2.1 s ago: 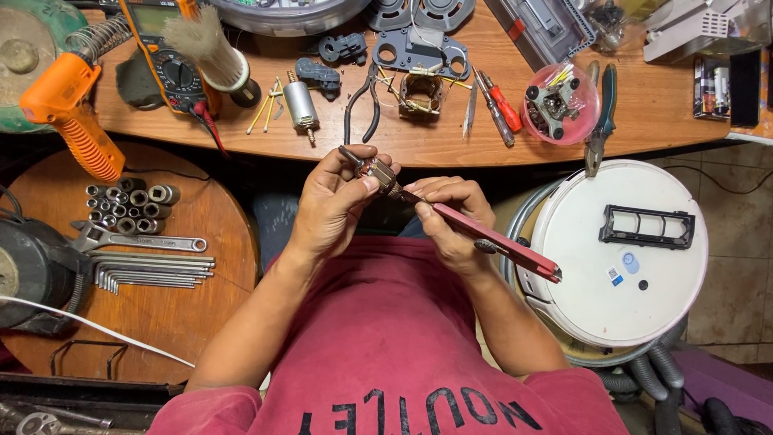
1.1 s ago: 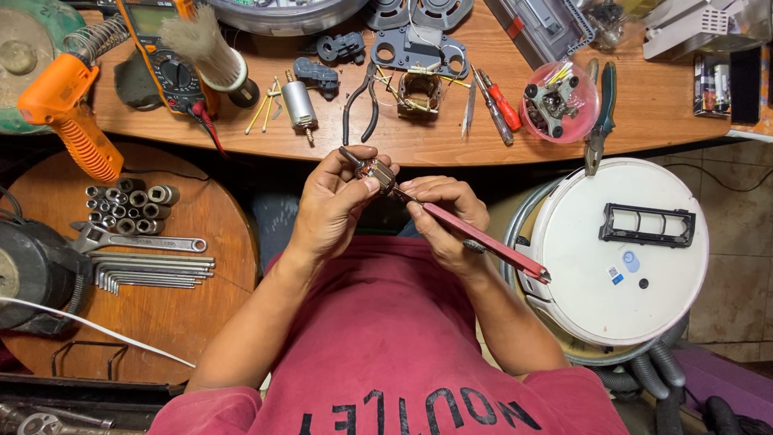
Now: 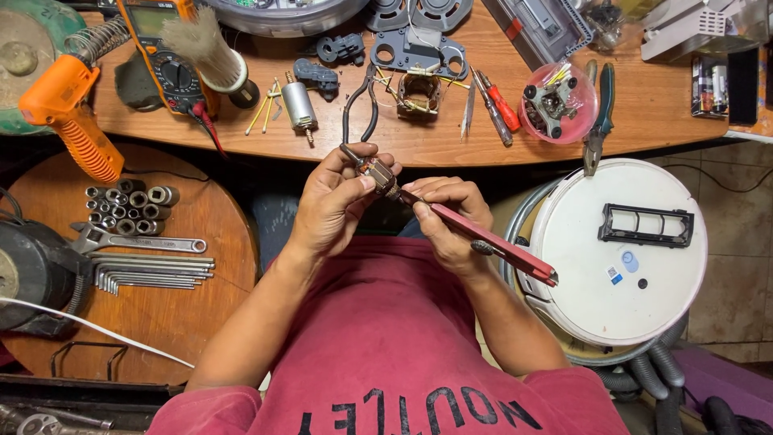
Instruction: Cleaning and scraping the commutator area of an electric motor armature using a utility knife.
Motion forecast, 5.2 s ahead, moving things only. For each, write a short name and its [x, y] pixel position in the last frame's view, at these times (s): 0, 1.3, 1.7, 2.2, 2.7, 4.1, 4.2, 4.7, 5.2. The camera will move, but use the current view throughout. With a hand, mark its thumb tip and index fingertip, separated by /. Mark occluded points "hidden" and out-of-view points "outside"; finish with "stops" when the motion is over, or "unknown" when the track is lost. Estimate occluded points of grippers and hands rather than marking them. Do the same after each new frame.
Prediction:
red utility knife: [488, 240] [487, 240] [491, 238] [487, 238] [482, 241] [481, 233] [483, 227] stops

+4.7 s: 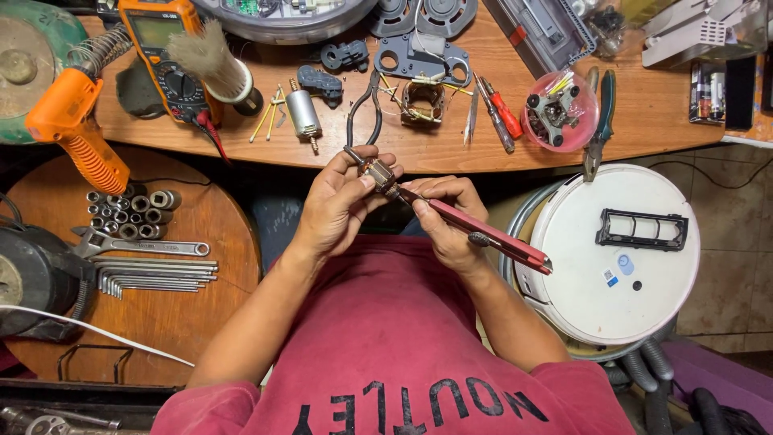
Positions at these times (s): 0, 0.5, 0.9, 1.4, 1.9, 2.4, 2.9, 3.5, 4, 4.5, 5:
red utility knife: [481, 230] [482, 229] [479, 231] [484, 239] [492, 235] [489, 236] [489, 236] [489, 236] [492, 240] stops

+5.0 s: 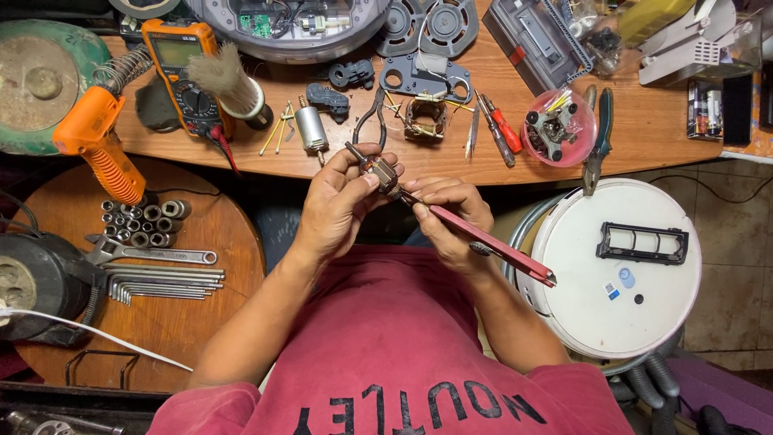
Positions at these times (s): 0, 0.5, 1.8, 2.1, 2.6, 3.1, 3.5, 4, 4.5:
red utility knife: [487, 242] [485, 241] [496, 239] [493, 238] [486, 238] [483, 241] [486, 242] [507, 234] [509, 215]
right hand: [412, 206]/[424, 202] [409, 206]/[422, 202] [419, 205]/[431, 204] [418, 205]/[432, 202] [415, 204]/[428, 199] [410, 203]/[422, 200] [411, 207]/[424, 203] [430, 203]/[443, 201] [455, 188]/[468, 183]

